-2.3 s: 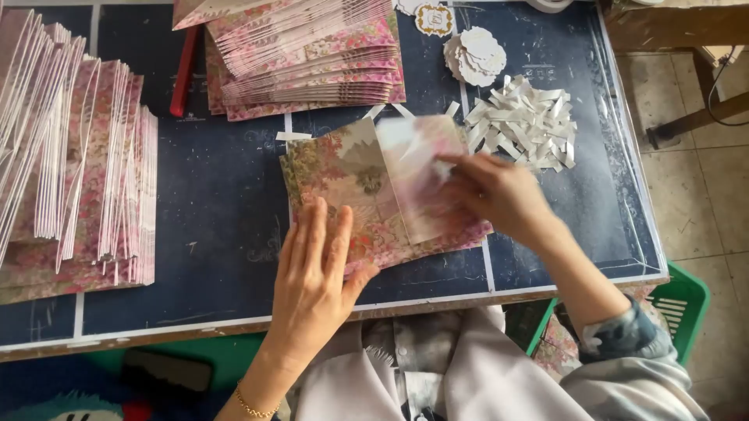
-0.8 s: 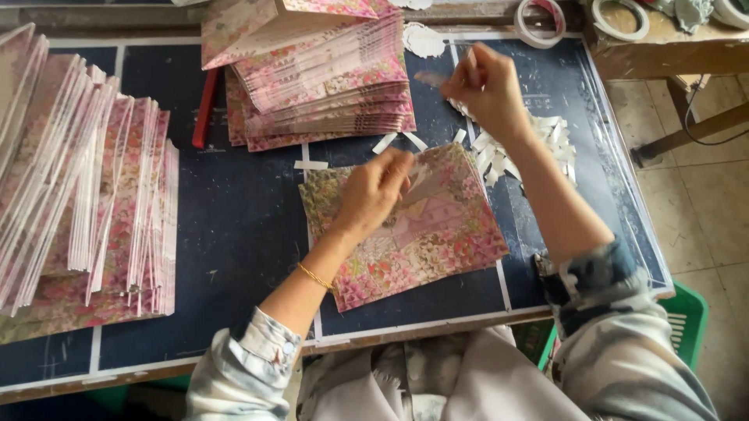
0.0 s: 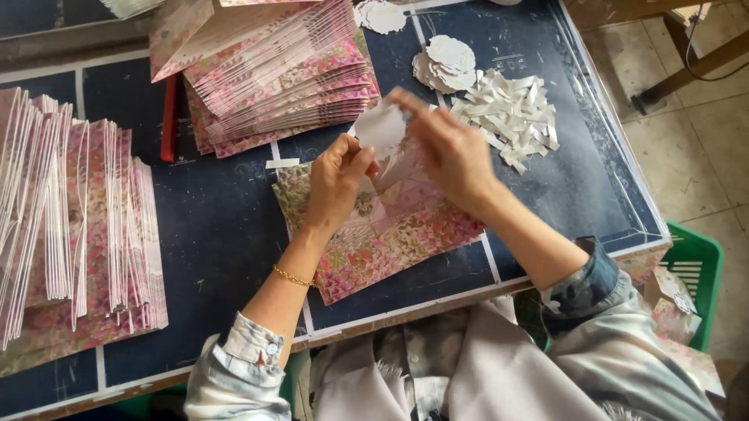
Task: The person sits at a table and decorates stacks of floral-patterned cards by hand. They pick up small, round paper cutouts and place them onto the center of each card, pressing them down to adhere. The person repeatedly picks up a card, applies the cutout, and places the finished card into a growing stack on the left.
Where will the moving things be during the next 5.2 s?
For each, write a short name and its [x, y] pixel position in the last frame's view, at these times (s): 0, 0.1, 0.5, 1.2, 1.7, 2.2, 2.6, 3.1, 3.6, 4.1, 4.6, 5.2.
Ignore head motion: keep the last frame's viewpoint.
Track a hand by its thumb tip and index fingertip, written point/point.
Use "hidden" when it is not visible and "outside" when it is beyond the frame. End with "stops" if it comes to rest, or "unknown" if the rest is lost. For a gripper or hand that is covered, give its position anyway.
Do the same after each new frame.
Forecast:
pink floral card: [222, 21] [222, 21] [222, 21] hidden hidden hidden hidden hidden hidden [379, 198] [380, 209] [380, 209]
round white and gold cutout: [379, 126] [379, 129] [379, 135] [378, 200] [376, 200] [376, 198] [375, 199] [374, 201] [374, 201] hidden hidden hidden
round white and gold cutout: hidden hidden hidden hidden hidden hidden hidden hidden [453, 61] [453, 61] [448, 61] [420, 115]
small pink craft knife: [403, 115] [400, 124] [390, 161] [402, 171] [402, 172] [397, 170] [391, 172] [375, 201] [378, 207] hidden hidden [458, 77]
left hand: [374, 150]/[374, 164] [373, 151]/[373, 166] [372, 157]/[372, 176] [344, 185]/[339, 161] [361, 198]/[352, 167] [369, 213]/[353, 167] [369, 212]/[353, 167] [353, 186]/[344, 154] unknown
right hand: [418, 128]/[397, 99] [460, 101]/[446, 63] [391, 174]/[391, 145] [389, 194]/[398, 182] [388, 196]/[397, 184] [382, 196]/[382, 182] [389, 193]/[388, 180] [385, 198]/[382, 195] [384, 208]/[381, 190] [429, 196]/[424, 180] [449, 49]/[471, 42] [433, 104]/[445, 103]

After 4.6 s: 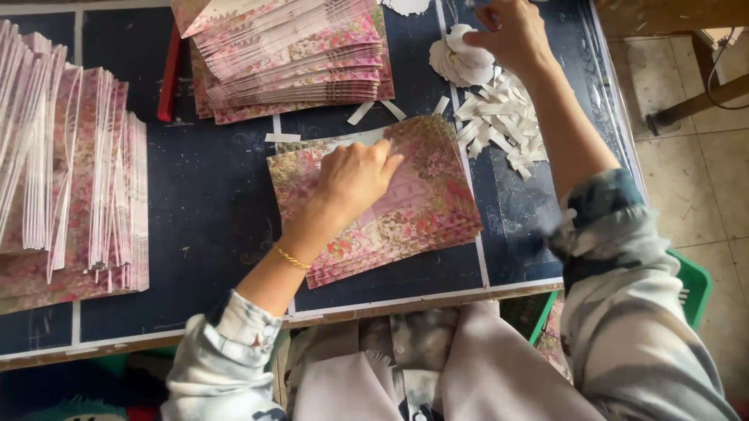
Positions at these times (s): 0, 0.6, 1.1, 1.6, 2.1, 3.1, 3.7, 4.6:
round white and gold cutout: [468, 53] [430, 106] [402, 126] [403, 139] [373, 182] stops
small pink craft knife: hidden [476, 70] [449, 105] [422, 140] [399, 161] [387, 163] [384, 166] [359, 183]
left hand: [400, 159]/[381, 164] [402, 153]/[396, 160] [390, 149]/[386, 167] [387, 149]/[387, 174] [337, 132]/[340, 113] [355, 200]/[345, 170] [358, 200]/[351, 180] [192, 371]/[154, 382]
right hand: [471, 40]/[494, 36] [446, 96]/[459, 97] [421, 153]/[395, 116] [413, 166]/[426, 137] [386, 180]/[399, 185] [377, 190]/[375, 159] [379, 186]/[381, 169] [372, 184]/[376, 174]

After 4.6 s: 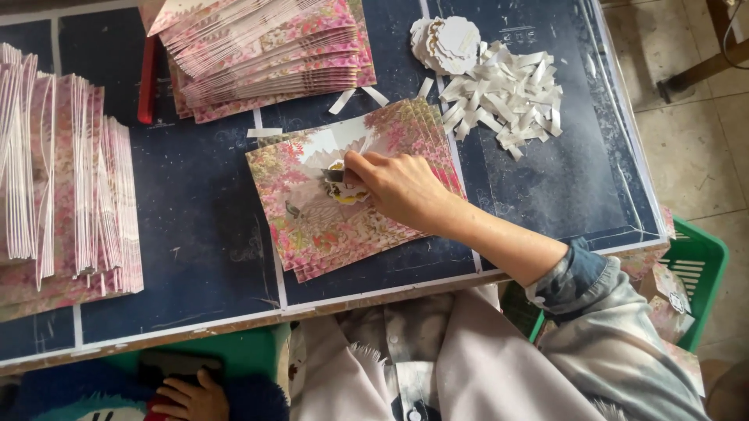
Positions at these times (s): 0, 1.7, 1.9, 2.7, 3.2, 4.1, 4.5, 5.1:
pink floral card: hidden hidden outside [345, 187] [342, 193] stops
round white and gold cutout: [454, 43] [454, 43] [454, 43] [454, 43] [460, 33] [331, 91] [341, 91] [341, 94]
small pink craft knife: [339, 177] [345, 192] [346, 194] hidden hidden [370, 90] [386, 82] [409, 72]
right hand: [353, 177]/[356, 167] [354, 191]/[357, 173] [355, 191]/[354, 172] [400, 172]/[406, 161] [472, 32]/[488, 18] [384, 94]/[368, 63] [387, 114]/[350, 78] [395, 111]/[420, 83]

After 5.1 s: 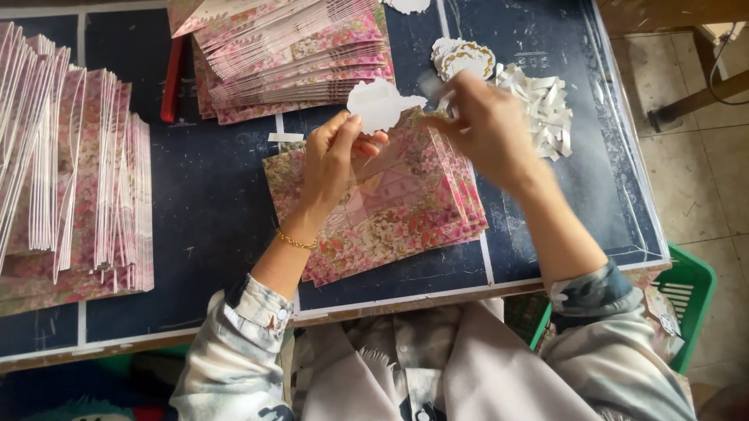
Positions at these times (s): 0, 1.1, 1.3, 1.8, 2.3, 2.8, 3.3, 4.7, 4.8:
pink floral card: [228, 9] [228, 9] [228, 9] [228, 9] [228, 9] [228, 9] outside [370, 206] [370, 203]
round white and gold cutout: [374, 105] [361, 187] [357, 187] [354, 190] [349, 193] [349, 193] [349, 193] hidden hidden
small pink craft knife: [435, 89] [384, 150] [380, 148] [381, 164] [364, 174] [358, 216] [365, 214] [477, 165] [484, 163]
left hand: [363, 117]/[369, 144] [329, 197]/[319, 164] [329, 195]/[318, 163] [343, 199]/[318, 165] [339, 203]/[332, 186] [308, 163]/[309, 173] [294, 1]/outside [388, 275]/[374, 246] [404, 279]/[384, 218]
right hand: [419, 125]/[445, 100] [376, 181]/[383, 169] [371, 189]/[374, 168] [369, 189]/[367, 171] [373, 191]/[370, 174] [371, 218]/[349, 204] [379, 214]/[355, 201] [473, 231]/[451, 227] [467, 187]/[453, 179]

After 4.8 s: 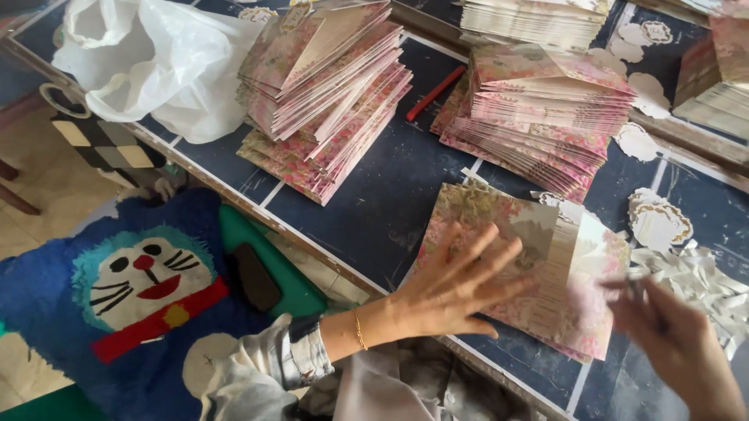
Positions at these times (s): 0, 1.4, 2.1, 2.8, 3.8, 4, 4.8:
round white and gold cutout: [577, 211] [577, 211] [643, 210] [553, 196] [552, 198] [550, 198] [574, 214]
small pink craft knife: [647, 302] hidden [705, 212] [560, 213] hidden hidden [537, 234]
left hand: [498, 343]/[533, 279] [518, 247]/[517, 238] [532, 228]/[554, 221] [536, 206]/[534, 208] [558, 215]/[548, 213] [543, 213]/[524, 214] [552, 220]/[545, 243]
right hand: [616, 310]/[605, 296] [581, 272]/[609, 272] [653, 210]/[673, 231] [557, 227]/[562, 197] [566, 227]/[565, 193] [677, 218]/[681, 191] [539, 247]/[560, 228]

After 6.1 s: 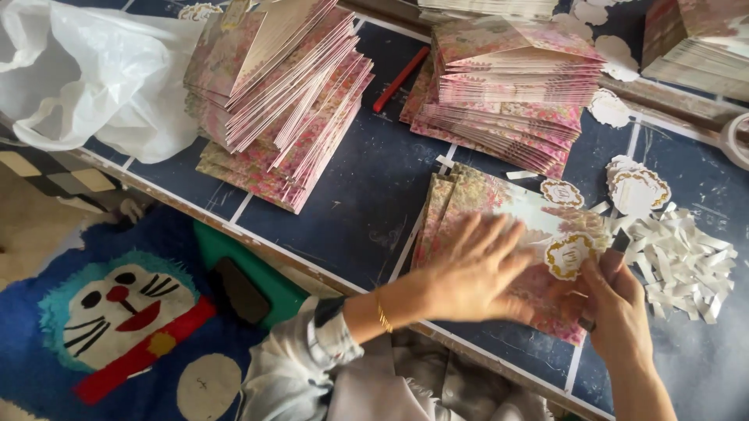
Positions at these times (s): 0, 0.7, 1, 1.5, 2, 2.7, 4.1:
round white and gold cutout: [570, 255] [583, 253] [579, 255] [571, 256] [570, 259] [537, 235] [518, 242]
small pink craft knife: [609, 267] [617, 267] [615, 267] [612, 266] [610, 261] [577, 226] [541, 235]
left hand: [533, 314]/[538, 250] [512, 317]/[530, 274] [510, 317]/[527, 276] [511, 317]/[527, 275] [512, 315]/[527, 277] [516, 304]/[523, 279] [514, 296]/[519, 276]
right hand: [586, 260]/[574, 262] [594, 263]/[591, 275] [591, 264]/[592, 279] [586, 267]/[592, 280] [584, 268]/[605, 292] [552, 234]/[580, 250] [531, 243]/[541, 244]

